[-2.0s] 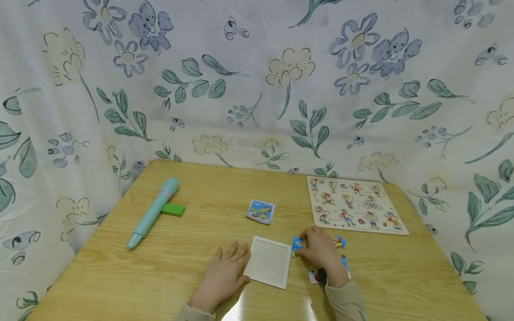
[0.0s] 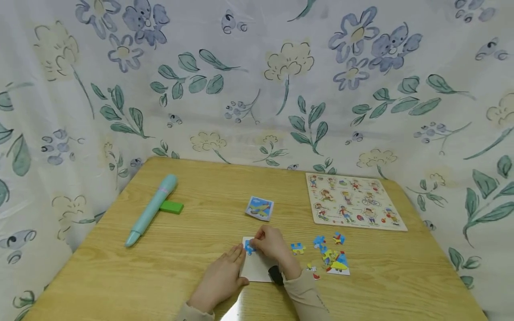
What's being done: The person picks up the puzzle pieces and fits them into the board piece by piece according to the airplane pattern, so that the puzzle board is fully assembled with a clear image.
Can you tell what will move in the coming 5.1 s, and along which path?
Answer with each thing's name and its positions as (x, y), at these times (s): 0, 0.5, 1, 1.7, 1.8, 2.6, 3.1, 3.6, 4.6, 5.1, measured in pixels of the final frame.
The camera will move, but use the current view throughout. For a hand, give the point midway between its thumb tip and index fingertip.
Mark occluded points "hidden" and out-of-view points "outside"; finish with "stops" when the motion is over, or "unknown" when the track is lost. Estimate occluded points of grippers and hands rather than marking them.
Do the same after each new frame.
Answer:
blue sky edge puzzle piece: (319, 241) (320, 241) (320, 241) (312, 235) (311, 234) (263, 244) stops
right hand: (249, 242) (294, 241) (312, 241) (309, 234) (309, 233) (261, 241) (260, 242) (255, 246) (252, 246) (251, 251)

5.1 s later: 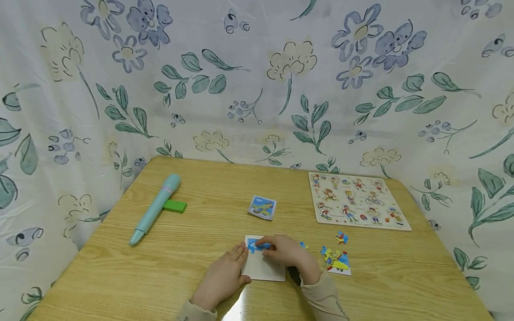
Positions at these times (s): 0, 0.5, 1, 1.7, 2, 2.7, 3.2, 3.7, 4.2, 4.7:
red airplane tail puzzle piece: (342, 237) (342, 237) (342, 237) (343, 237) (338, 236) (282, 244) (276, 246) stops
blue and yellow edge puzzle piece: (303, 245) (303, 245) (303, 245) (303, 245) (303, 245) hidden hidden hidden (301, 247) (295, 237)
right hand: (254, 250) (252, 251) (256, 247) (338, 238) (333, 239) (278, 239) (270, 241) (274, 237) (299, 247) (294, 238)

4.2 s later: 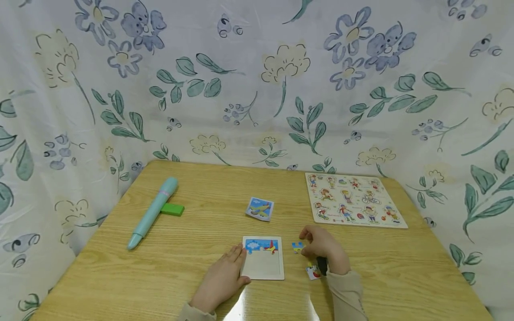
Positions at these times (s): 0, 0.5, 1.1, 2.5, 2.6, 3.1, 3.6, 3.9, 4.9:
blue and yellow edge puzzle piece: (298, 247) (291, 237) (254, 255) stops
yellow airplane body puzzle piece: (325, 252) (325, 252) (325, 252) (325, 252) (325, 253) (327, 254) (325, 252) (304, 242) (260, 257)
right hand: (297, 247) (291, 238) (252, 251) (274, 241) (287, 241) (321, 256) (320, 250) (299, 240) (258, 253)

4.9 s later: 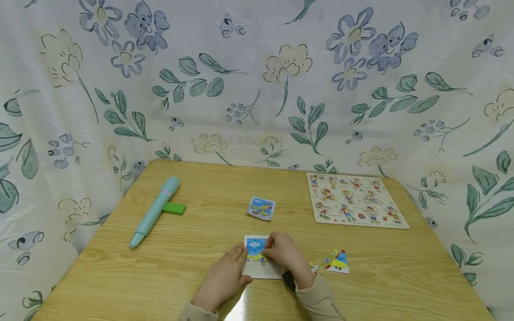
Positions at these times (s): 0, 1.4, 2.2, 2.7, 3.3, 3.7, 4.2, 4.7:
blue puzzle piece with red and yellow marks: hidden (340, 254) (311, 239) (276, 255) stops
right hand: (259, 252) (334, 255) (304, 238) (269, 250) (268, 249) (274, 247) (307, 257) (309, 269)

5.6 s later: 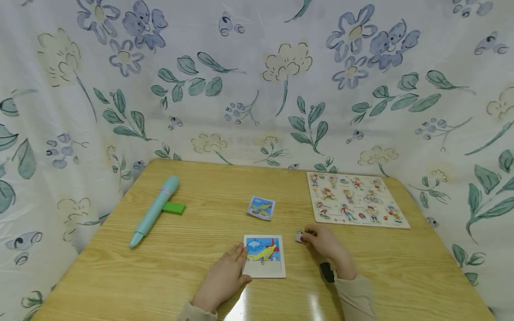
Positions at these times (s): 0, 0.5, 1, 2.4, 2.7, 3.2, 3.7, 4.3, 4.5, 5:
white and red corner puzzle piece: (300, 236) (261, 258) (251, 266) stops
yellow and white edge puzzle piece: (327, 258) (327, 258) (327, 258) hidden (320, 241) (310, 240) (275, 267) stops
right hand: (297, 236) (255, 252) (247, 258) (302, 236) (318, 241) (306, 240) (303, 241) (278, 262) (275, 268) (276, 267)

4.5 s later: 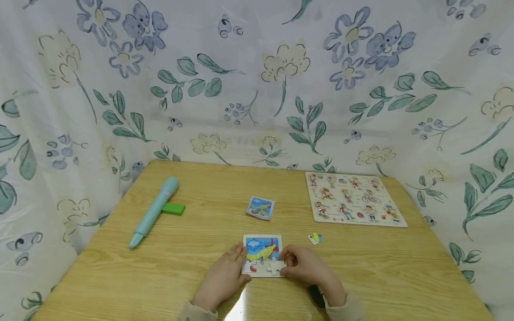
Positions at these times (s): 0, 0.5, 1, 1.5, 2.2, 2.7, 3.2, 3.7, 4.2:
yellow and white edge puzzle piece: (275, 267) (274, 266) (276, 264) (266, 265) stops
right hand: (275, 267) (276, 266) (273, 262) (263, 262) (255, 268) (287, 242) (312, 239) stops

